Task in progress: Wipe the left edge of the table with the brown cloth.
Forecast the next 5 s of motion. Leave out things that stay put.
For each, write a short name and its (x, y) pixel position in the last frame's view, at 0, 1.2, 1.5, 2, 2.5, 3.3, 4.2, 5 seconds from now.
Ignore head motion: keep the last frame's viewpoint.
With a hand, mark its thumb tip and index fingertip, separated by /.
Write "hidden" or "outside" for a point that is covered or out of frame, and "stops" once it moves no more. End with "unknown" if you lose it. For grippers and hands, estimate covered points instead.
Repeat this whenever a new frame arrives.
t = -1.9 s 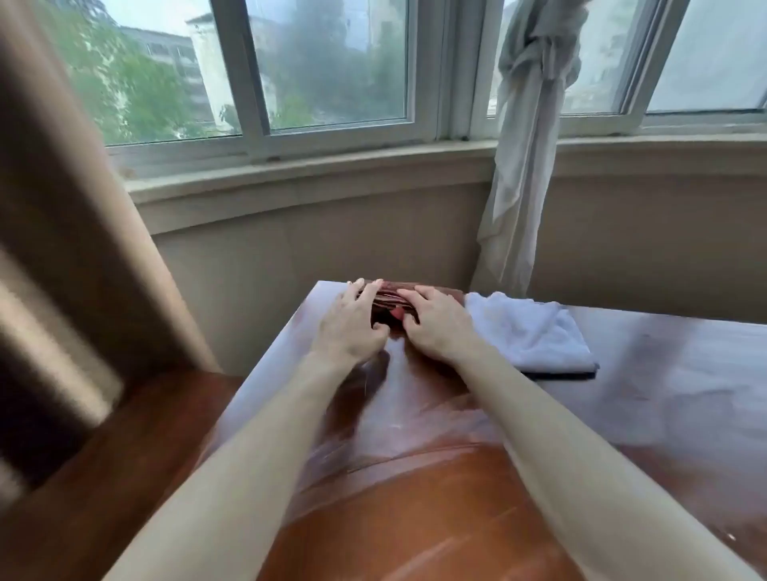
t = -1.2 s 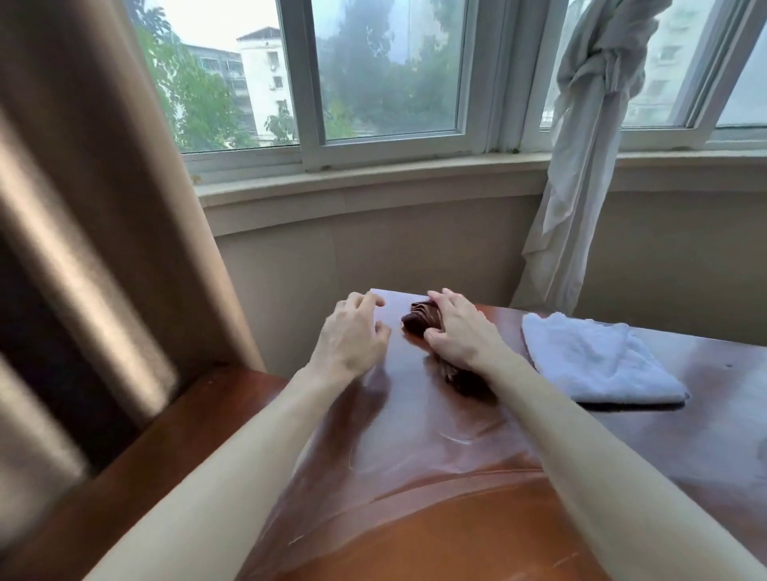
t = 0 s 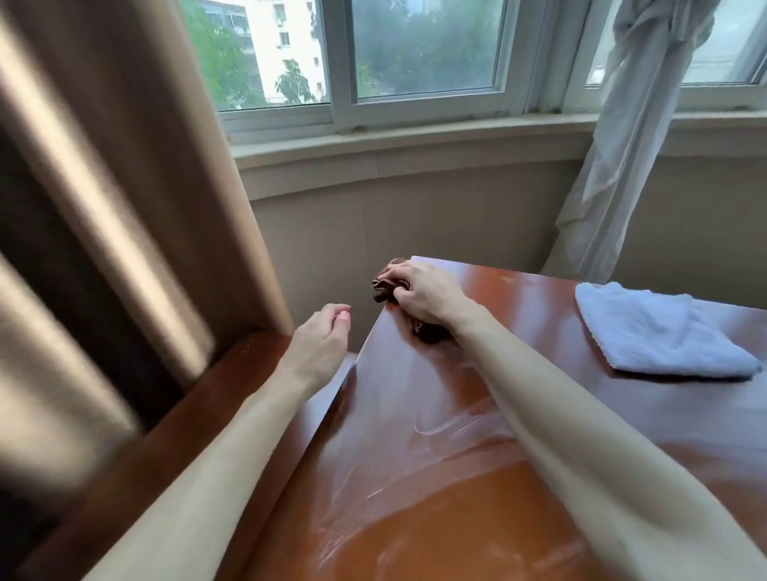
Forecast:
brown cloth: (410, 301) (305, 536) (324, 507) (321, 504) outside (346, 505) (393, 381) (425, 292)
left hand: (342, 312)/(348, 306) (214, 577)/(241, 542) outside/(248, 561) outside/(236, 549) outside/(137, 575) (296, 447)/(302, 425) (357, 393)/(345, 362) (368, 387)/(362, 350)
right hand: (400, 289)/(379, 284) (284, 522)/(285, 459) (292, 491)/(288, 436) (307, 479)/(303, 433) outside/(182, 570) (326, 473)/(300, 418) (375, 363)/(368, 327) (414, 278)/(408, 259)

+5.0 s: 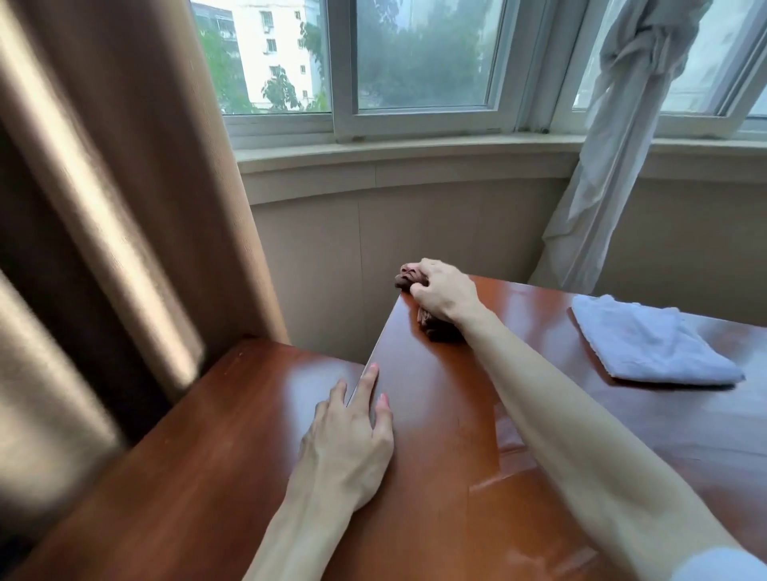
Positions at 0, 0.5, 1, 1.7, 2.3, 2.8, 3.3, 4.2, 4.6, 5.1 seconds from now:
brown cloth: (428, 302) (427, 441) (436, 290) (431, 360) (409, 332) (332, 575) (351, 548) (408, 400) (444, 294) (445, 476)
left hand: (381, 396)/(372, 358) (389, 411)/(371, 361) (381, 393)/(367, 354) (388, 407)/(377, 366) (372, 390)/(355, 358) outside/(239, 549) outside (359, 410)/(351, 380) (393, 392)/(378, 352) (379, 398)/(378, 365)
right hand: (418, 288)/(411, 269) (417, 414)/(381, 375) (431, 276)/(416, 261) (426, 339)/(412, 319) (405, 319)/(387, 309) (318, 547)/(272, 511) (340, 517)/(310, 467) (406, 381)/(370, 360) (437, 279)/(426, 269) (425, 459)/(401, 401)

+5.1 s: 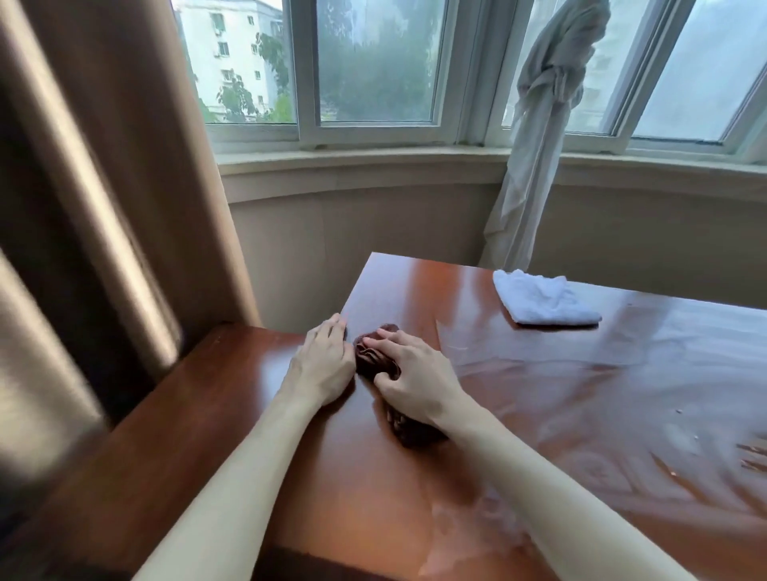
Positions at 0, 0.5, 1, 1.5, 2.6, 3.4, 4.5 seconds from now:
brown cloth: (395, 386) (409, 283) (394, 351) (405, 298) (401, 321) (351, 362) (294, 510)
left hand: (347, 341)/(345, 321) (357, 336)/(350, 316) (347, 338)/(343, 316) (353, 336)/(348, 313) (353, 333)/(344, 310) (324, 332)/(323, 312) (233, 441)/(240, 417)
right hand: (381, 374)/(363, 339) (402, 268)/(393, 260) (387, 337)/(365, 314) (402, 285)/(392, 283) (398, 305)/(375, 292) (326, 341)/(312, 345) (298, 498)/(257, 476)

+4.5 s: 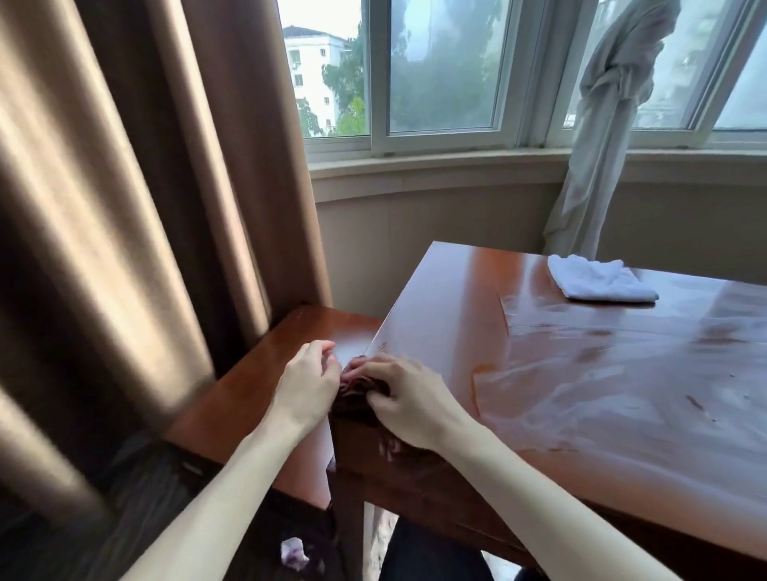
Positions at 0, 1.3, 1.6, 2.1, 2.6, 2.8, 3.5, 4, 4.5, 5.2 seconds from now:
brown cloth: (374, 401) (465, 276) (468, 316) (475, 256) (467, 312) (469, 324) (463, 270) (470, 323) (470, 256) (475, 309)
left hand: (329, 356)/(332, 344) (432, 291)/(418, 275) (426, 293)/(417, 284) (432, 290)/(423, 275) (427, 294)/(420, 281) (423, 299)/(418, 287) (432, 292)/(423, 275) (430, 298)/(424, 284) (433, 292)/(424, 272) (431, 297)/(419, 281)
right hand: (378, 391)/(348, 376) (463, 264)/(447, 254) (464, 304)/(440, 288) (472, 247)/(460, 239) (464, 303)/(443, 285) (465, 312)/(441, 294) (460, 260)/(447, 247) (457, 308)/(446, 283) (465, 243)/(460, 240) (468, 293)/(456, 275)

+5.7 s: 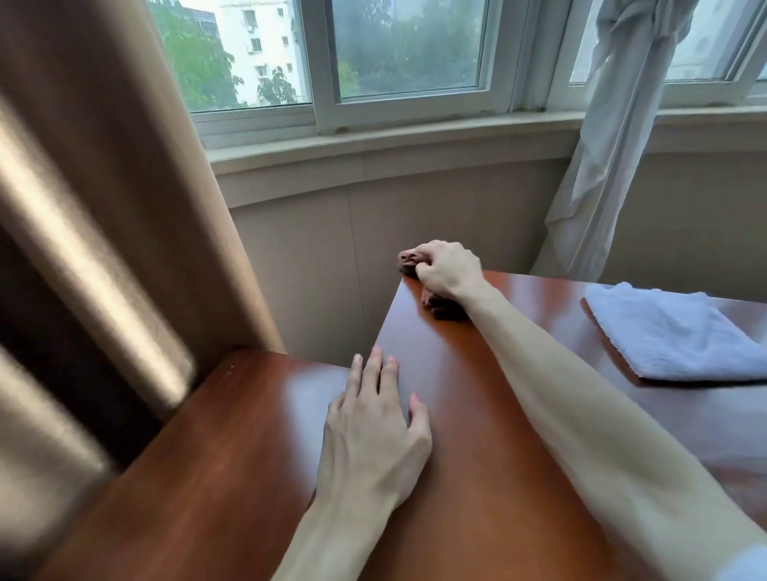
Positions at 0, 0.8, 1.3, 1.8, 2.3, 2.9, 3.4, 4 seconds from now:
brown cloth: (431, 284) outside outside outside outside (490, 300) (491, 400) (506, 396)
left hand: (415, 392)/(394, 344) (244, 574)/(282, 537) outside outside (304, 576)/(306, 501) (405, 394)/(395, 353) (405, 398)/(396, 361) (412, 405)/(413, 373)
right hand: (425, 271)/(407, 262) outside outside outside outside (481, 286)/(468, 276) (487, 383)/(457, 352) (494, 373)/(477, 337)

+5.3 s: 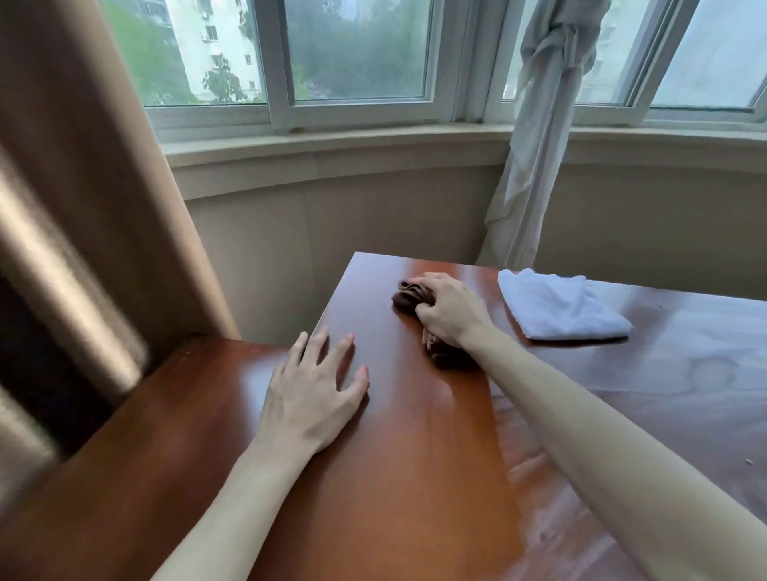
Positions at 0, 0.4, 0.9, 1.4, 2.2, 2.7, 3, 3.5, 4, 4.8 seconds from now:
brown cloth: (433, 322) (427, 284) (419, 473) (425, 280) (423, 441) (417, 276) (402, 338) (414, 403) (377, 273) (327, 403)
left hand: (363, 366)/(350, 332) (368, 362)/(349, 325) (354, 366)/(338, 342) (363, 358)/(346, 326) (335, 366)/(330, 348) (345, 353)/(335, 322) (343, 356)/(335, 330) (340, 362)/(337, 335) (348, 351)/(334, 319) (278, 385)/(290, 389)
right hand: (423, 309)/(410, 287) (422, 273)/(409, 258) (411, 454)/(368, 408) (421, 269)/(406, 255) (417, 421)/(365, 386) (410, 260)/(397, 251) (398, 326)/(369, 302) (410, 385)/(368, 354) (370, 264)/(362, 259) (303, 386)/(280, 371)

